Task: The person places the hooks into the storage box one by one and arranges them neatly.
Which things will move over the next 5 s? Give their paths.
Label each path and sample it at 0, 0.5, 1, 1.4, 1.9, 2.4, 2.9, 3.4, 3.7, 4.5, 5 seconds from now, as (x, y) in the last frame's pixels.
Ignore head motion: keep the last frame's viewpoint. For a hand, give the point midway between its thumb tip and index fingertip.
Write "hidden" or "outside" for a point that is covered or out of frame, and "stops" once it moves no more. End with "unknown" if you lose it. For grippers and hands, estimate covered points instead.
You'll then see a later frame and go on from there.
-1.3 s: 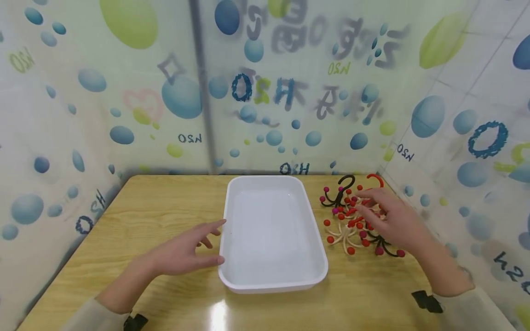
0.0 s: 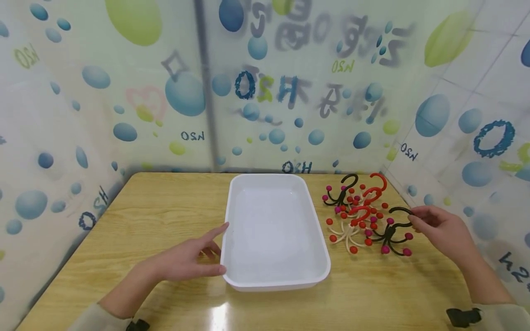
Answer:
black multi-prong hook with pink ball tips: (389, 232) (401, 225) (399, 222) (378, 220) (341, 213) (294, 204) (265, 199) (252, 196) stops
right hand: (404, 216) (418, 205) (417, 197) (395, 194) (355, 186) (302, 181) (269, 179) (256, 176) (256, 176) (275, 172) (315, 182)

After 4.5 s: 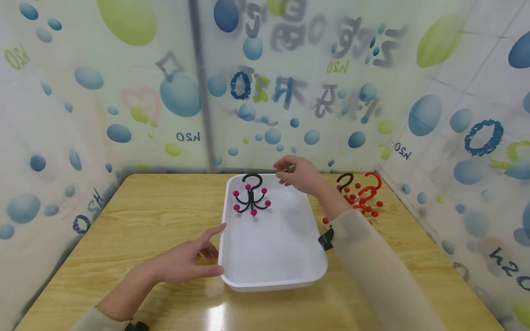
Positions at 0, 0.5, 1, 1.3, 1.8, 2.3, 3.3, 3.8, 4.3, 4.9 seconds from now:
beige multi-prong hook with red top and red ball tips: (345, 229) (345, 229) (345, 229) (345, 229) (346, 228) (348, 226) (331, 201) (296, 188) (280, 189) (280, 189)
right hand: (271, 172) (312, 182) (353, 198) (358, 207) (358, 212) (358, 211) (338, 178) (304, 168) (287, 171) (287, 172)

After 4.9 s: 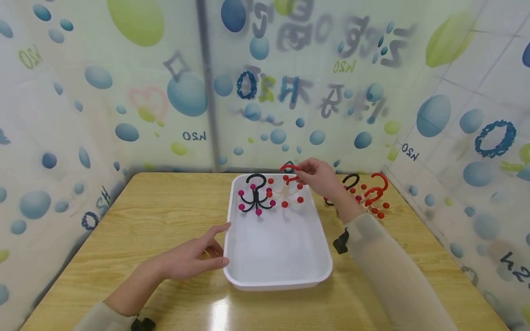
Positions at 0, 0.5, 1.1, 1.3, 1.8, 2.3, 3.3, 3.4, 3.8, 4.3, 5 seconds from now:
right hand: (293, 172) (294, 174) (291, 181) (289, 181) (290, 178) (298, 177) (372, 182) (374, 183) (377, 189) stops

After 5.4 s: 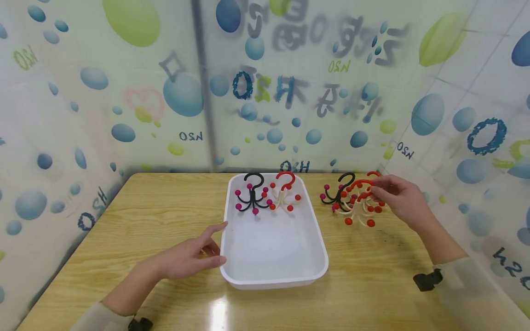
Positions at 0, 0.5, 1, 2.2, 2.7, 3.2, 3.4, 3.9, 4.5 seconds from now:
beige multi-prong hook with red top and red ball tips: (357, 205) (328, 202) (290, 205) (255, 221) stops
right hand: (366, 186) (338, 183) (298, 187) (259, 205) (260, 204) (285, 199) (299, 199) (344, 201) (378, 196)

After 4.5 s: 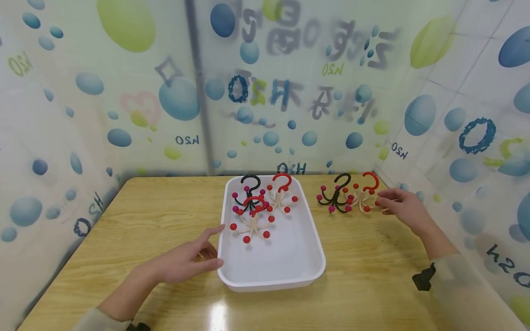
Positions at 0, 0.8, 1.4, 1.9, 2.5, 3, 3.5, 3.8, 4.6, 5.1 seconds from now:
beige multi-prong hook with red top and red ball tips: (363, 195) (361, 194) (371, 196) (375, 206) (340, 207) (303, 204) (283, 211) (281, 218) stops
right hand: (373, 196) (371, 181) (381, 182) (384, 187) (352, 187) (316, 185) (294, 193) (289, 199) stops

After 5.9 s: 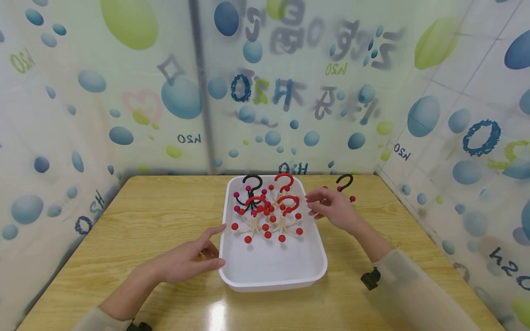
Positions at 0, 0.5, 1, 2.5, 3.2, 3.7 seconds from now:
black multi-prong hook with pink ball tips: (340, 189) (340, 189) (340, 189) (337, 196) (340, 205) (326, 215)
right hand: (303, 202) (323, 204) (344, 195) (345, 179) (350, 183) (339, 191)

